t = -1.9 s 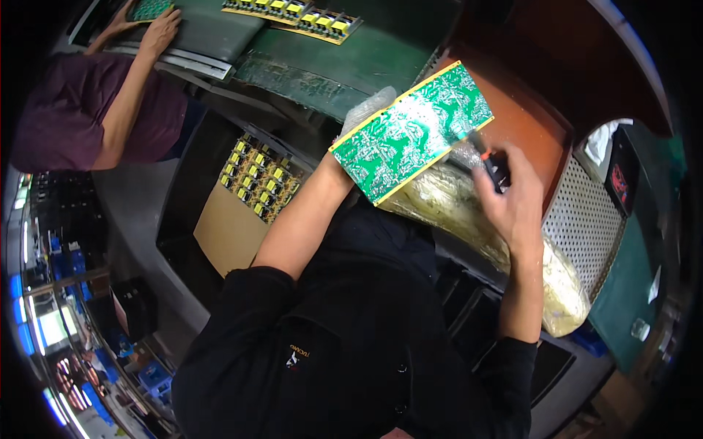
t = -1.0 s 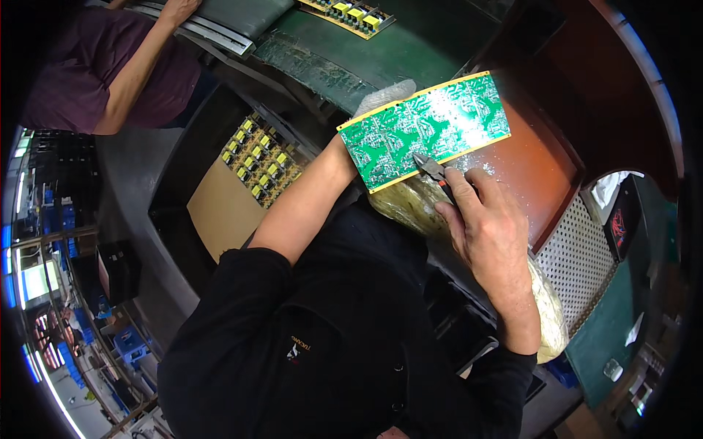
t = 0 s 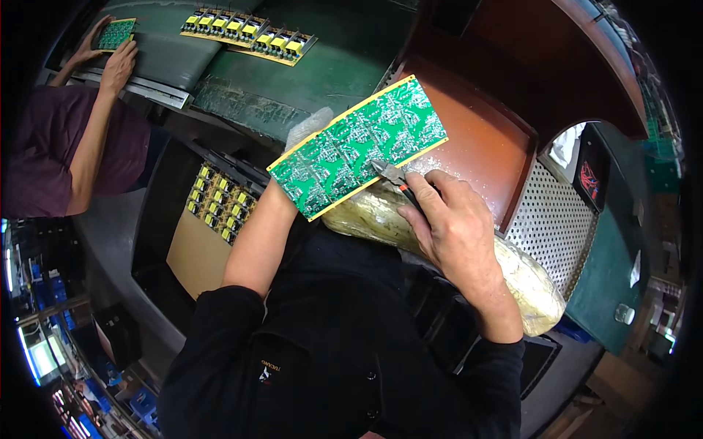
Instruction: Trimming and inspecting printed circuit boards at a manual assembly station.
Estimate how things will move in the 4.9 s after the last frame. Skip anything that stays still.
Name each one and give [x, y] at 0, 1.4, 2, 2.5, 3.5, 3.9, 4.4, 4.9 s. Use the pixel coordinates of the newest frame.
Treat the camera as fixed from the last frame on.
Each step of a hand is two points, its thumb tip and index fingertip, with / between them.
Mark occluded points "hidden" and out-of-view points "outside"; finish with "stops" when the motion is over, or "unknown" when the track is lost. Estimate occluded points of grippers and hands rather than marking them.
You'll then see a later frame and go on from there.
green circuit board panel with yellow transformers: [359, 147] [365, 149] [385, 165] [388, 163] [388, 166] [392, 167] [392, 168] [331, 158]
black and orange side cutters: [400, 182] [459, 160] [456, 133] [430, 126] [402, 124] [401, 120] [401, 112] [440, 129]
left hand: [321, 114]/[361, 118] [344, 127]/[359, 126] [365, 160]/[393, 144] [375, 170]/[393, 139] [380, 177]/[399, 140] [383, 181]/[399, 137] [384, 186]/[400, 141] [303, 138]/[341, 126]
right hand: [411, 210]/[415, 175] [461, 184]/[475, 156] [457, 152]/[464, 142] [439, 145]/[444, 139] [424, 152]/[424, 135] [423, 147]/[426, 135] [426, 134]/[427, 121] [449, 152]/[451, 129]

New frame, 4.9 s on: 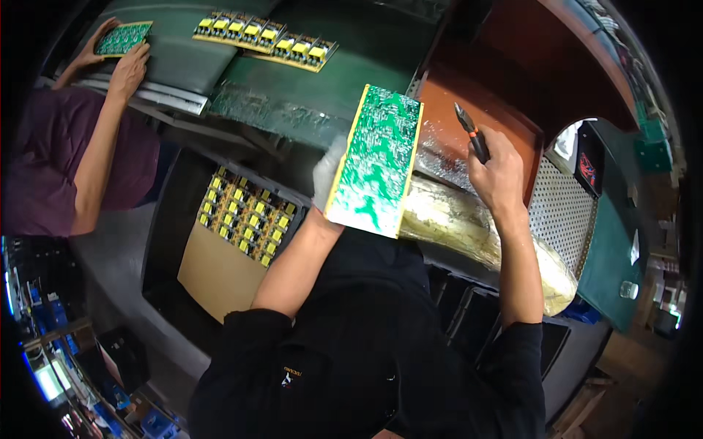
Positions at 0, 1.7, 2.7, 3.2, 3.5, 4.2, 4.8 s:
green circuit board panel with yellow transformers: [376, 160] [252, 302] hidden hidden hidden hidden hidden
black and orange side cutters: [472, 132] [483, 148] [456, 162] [433, 129] stops
green circuit board panel with yellow transformers: [239, 31] [239, 31] [248, 23] [340, 57] [517, 249] [510, 335] [514, 342]
left hand: [348, 141]/[383, 129] [247, 319]/[246, 298] [263, 18]/[257, 26] [313, 68]/[333, 52] [453, 264]/[470, 233] [271, 185]/[283, 169] [231, 188]/[246, 182]
right hand: [478, 152]/[478, 131] [482, 162]/[485, 155] [463, 170]/[472, 147] [474, 119]/[473, 105] [544, 269]/[543, 243] [518, 328]/[519, 324] [527, 343]/[525, 338]

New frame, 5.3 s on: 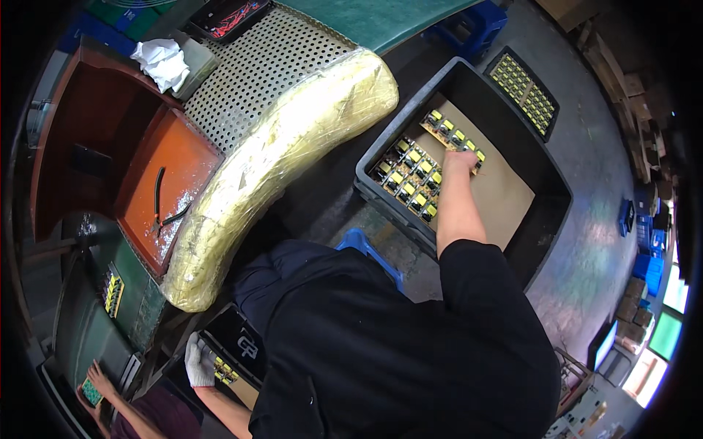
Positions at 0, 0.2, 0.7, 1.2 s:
green circuit board panel with yellow transformers: [453, 139] [445, 141] [441, 143] [434, 143]
left hand: [194, 347]/[198, 333] [195, 346]/[198, 332] [195, 349]/[199, 334] [204, 373]/[207, 359]
right hand: [450, 130]/[446, 127] [438, 130]/[436, 130] [445, 143]/[456, 136] [428, 146]/[430, 120]

